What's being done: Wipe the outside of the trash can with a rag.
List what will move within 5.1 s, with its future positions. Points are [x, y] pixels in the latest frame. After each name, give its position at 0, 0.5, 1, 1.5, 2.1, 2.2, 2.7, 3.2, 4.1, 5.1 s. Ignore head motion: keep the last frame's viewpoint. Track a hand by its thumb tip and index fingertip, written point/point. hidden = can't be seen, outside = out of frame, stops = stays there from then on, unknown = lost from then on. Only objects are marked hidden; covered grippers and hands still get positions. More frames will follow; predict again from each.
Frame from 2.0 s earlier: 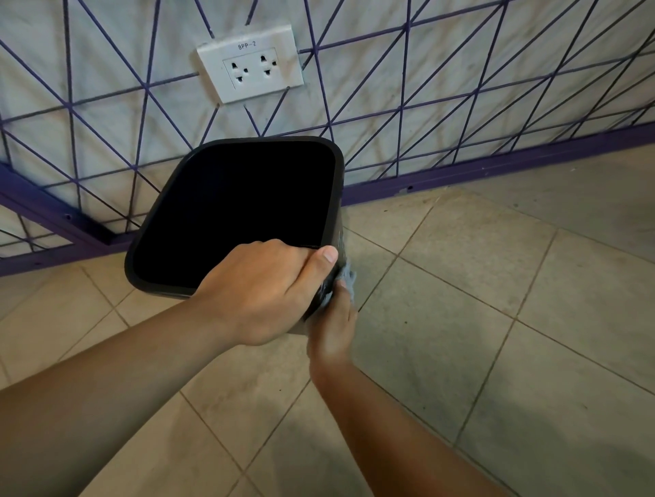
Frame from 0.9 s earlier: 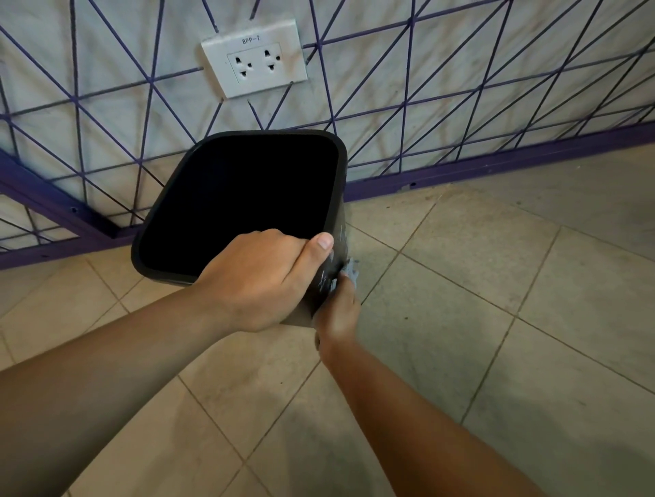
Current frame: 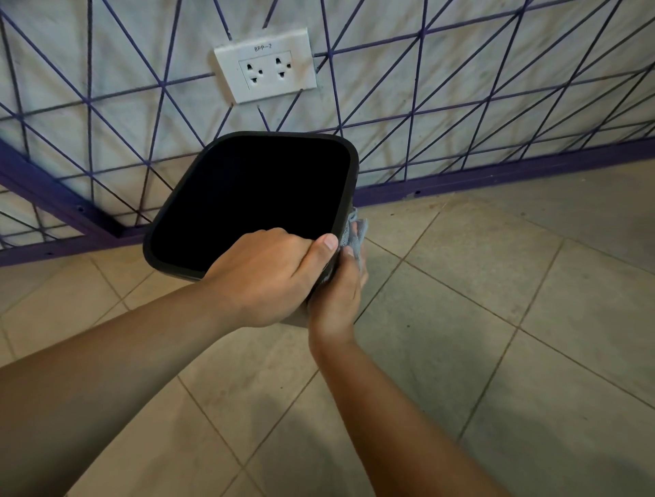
left hand: [334, 230]/[311, 283] [333, 223]/[316, 279] [334, 221]/[314, 278] [334, 221]/[313, 275] [336, 216]/[322, 269] [336, 216]/[320, 271] [335, 217]/[323, 269] [335, 217]/[316, 271] [335, 220]/[313, 272] [335, 218]/[318, 267]
right hand: [348, 239]/[348, 222] [346, 234]/[336, 226] [322, 255]/[323, 245] [332, 245]/[328, 233] [337, 240]/[337, 218] [338, 252]/[345, 220] [329, 245]/[337, 223] [337, 242]/[325, 238] [337, 244]/[340, 227] [331, 259]/[344, 225]

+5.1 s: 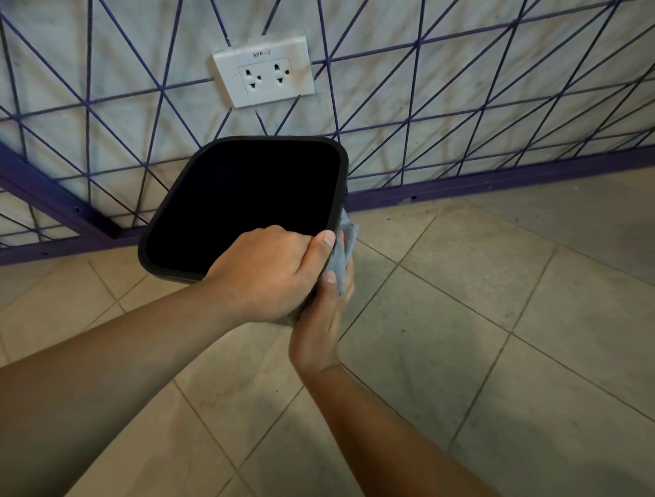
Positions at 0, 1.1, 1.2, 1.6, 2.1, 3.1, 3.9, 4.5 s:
black plastic trash can: [253, 219] [255, 231] [254, 236] [245, 249] [244, 233] [242, 230] stops
blue-grey rag: [343, 249] [348, 315] [368, 317] [364, 322] [356, 264] [349, 275] stops
left hand: [331, 225]/[314, 273] [340, 245]/[308, 275] [330, 260]/[300, 288] [325, 254]/[312, 262] [327, 252]/[313, 270] [324, 240]/[308, 277] [322, 238]/[306, 277] [322, 237]/[302, 276]
right hand: [326, 264]/[340, 230] [361, 317]/[345, 321] [378, 314]/[359, 317] [382, 310]/[360, 311] [345, 248]/[354, 263] [349, 258]/[326, 254] [339, 274]/[330, 267] [338, 268]/[326, 262]

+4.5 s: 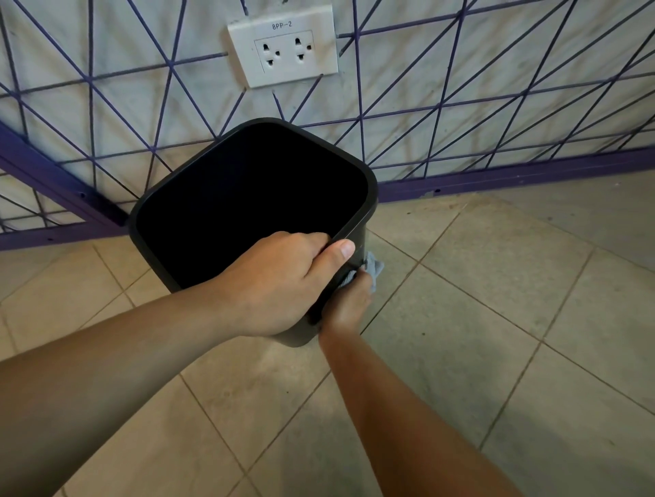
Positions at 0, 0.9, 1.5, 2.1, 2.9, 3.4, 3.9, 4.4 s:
blue-grey rag: [368, 270] [365, 270] [369, 265] [377, 226] [377, 219] [376, 220] [376, 215] [372, 223]
left hand: [349, 234]/[323, 276] [349, 233]/[326, 275] [348, 231]/[335, 272] [345, 230]/[348, 268] [342, 220]/[355, 248] [342, 216]/[354, 250] [342, 215]/[353, 255] [342, 214]/[345, 264]
right hand: [357, 265]/[343, 257] [347, 268]/[339, 263] [356, 261]/[347, 257] [358, 227]/[336, 228] [367, 209]/[348, 211] [368, 210]/[347, 204] [356, 216]/[341, 215] [340, 222]/[343, 215]

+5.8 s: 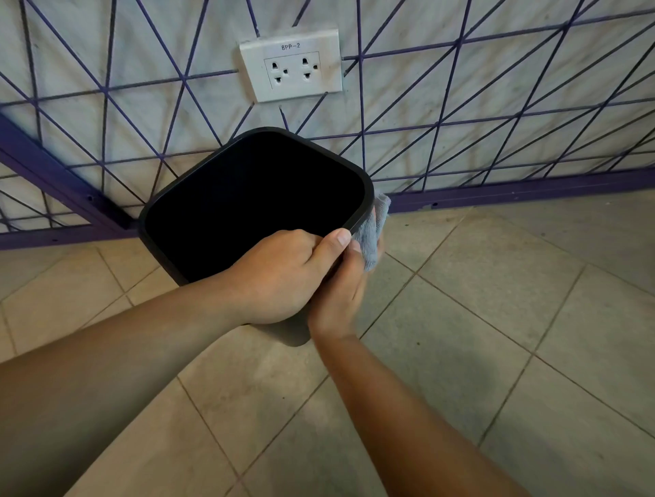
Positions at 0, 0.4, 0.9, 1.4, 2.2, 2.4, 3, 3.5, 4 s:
black plastic trash can: [261, 224] [263, 223] [269, 233] [283, 286] [272, 285] [273, 274] [278, 269] [275, 272] [273, 264]
blue-grey rag: [372, 231] [369, 245] [361, 328] [410, 351] [380, 361] [342, 340] [356, 320] [354, 322] [349, 320]
left hand: [346, 225]/[344, 268] [346, 226]/[344, 265] [345, 238]/[336, 265] [324, 357]/[307, 354] [370, 322]/[332, 328] [367, 303]/[319, 335] [360, 296]/[326, 344] [358, 288]/[316, 352] [354, 274]/[310, 341]
right hand: [348, 236]/[341, 230] [361, 235]/[352, 236] [377, 316]/[359, 317] [434, 325]/[426, 344] [362, 324]/[361, 345] [344, 322]/[326, 346] [352, 315]/[330, 315] [350, 312]/[328, 315] [342, 312]/[321, 311]

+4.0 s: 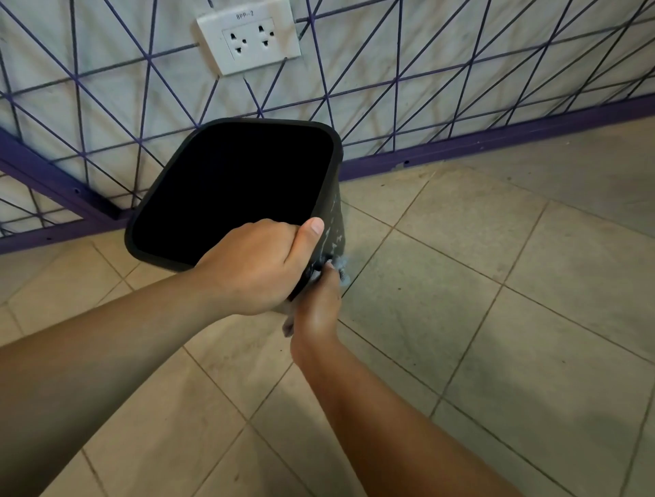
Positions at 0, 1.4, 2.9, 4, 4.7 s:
black plastic trash can: [246, 207] [248, 192] [247, 185] [241, 179] [242, 176]
blue-grey rag: [334, 275] [334, 280] [309, 281] [334, 195] [333, 198]
left hand: [319, 211]/[287, 273] [321, 202]/[290, 257] [318, 185]/[289, 249] [316, 173]/[310, 229] [323, 171]/[313, 230]
right hand: [324, 263]/[309, 273] [321, 260]/[307, 275] [326, 254]/[311, 270] [311, 190]/[303, 186] [315, 203]/[306, 183]

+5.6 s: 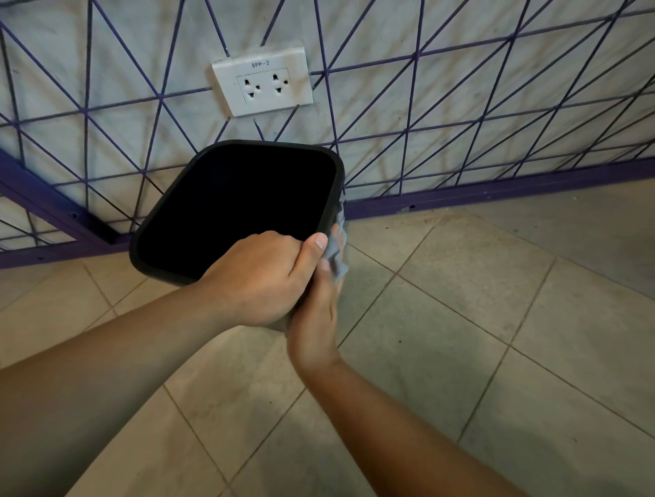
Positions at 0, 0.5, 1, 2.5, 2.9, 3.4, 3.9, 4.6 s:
black plastic trash can: [247, 222] [251, 219] [249, 217] [247, 213] [248, 213] [248, 210] [249, 210] [265, 244]
blue-grey rag: [337, 249] [345, 236] [334, 264] [338, 253] [344, 235] [336, 250] [340, 245] [368, 313]
left hand: [324, 227]/[310, 283] [325, 225]/[302, 280] [325, 227]/[298, 281] [326, 223]/[306, 280] [325, 222]/[304, 277] [323, 219]/[304, 277] [325, 220]/[310, 276] [312, 287]/[307, 294]
right hand: [319, 250]/[321, 213] [331, 234]/[331, 213] [319, 253]/[328, 224] [320, 250]/[314, 233] [329, 234]/[324, 215] [317, 242]/[328, 220] [315, 246]/[316, 222] [372, 312]/[372, 292]

